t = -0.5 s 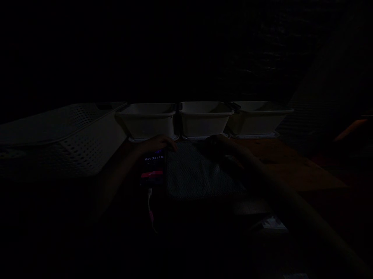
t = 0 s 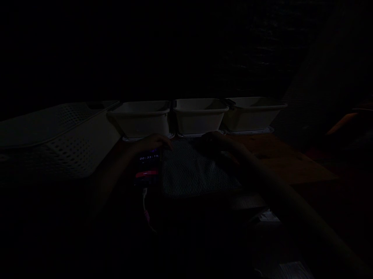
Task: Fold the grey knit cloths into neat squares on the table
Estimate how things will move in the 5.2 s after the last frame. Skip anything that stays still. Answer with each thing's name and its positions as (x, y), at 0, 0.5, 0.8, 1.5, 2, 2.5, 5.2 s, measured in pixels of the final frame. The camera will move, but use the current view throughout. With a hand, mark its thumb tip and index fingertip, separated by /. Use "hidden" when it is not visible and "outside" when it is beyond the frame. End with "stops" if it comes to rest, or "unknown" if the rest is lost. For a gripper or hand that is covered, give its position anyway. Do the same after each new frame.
grey knit cloth: (197, 167) (196, 168) (196, 167) (197, 167) (197, 168) (196, 161) (193, 157)
left hand: (166, 146)/(172, 149) (167, 146)/(172, 149) (168, 146)/(173, 150) (167, 142)/(167, 140) (166, 142)/(166, 142) (165, 134)/(165, 133) (177, 161)/(181, 159)

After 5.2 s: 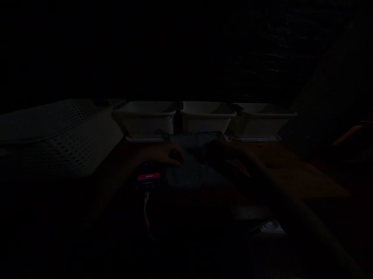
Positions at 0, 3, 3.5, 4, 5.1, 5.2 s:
left hand: (180, 166)/(185, 163) (180, 170)/(188, 159) (183, 159)/(192, 158) (177, 157)/(184, 153) (164, 145)/(173, 144) (163, 145)/(172, 145)

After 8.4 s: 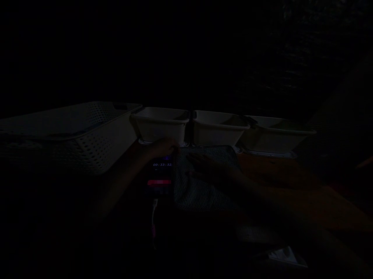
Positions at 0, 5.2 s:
left hand: (173, 149)/(180, 152) (186, 142)/(185, 142)

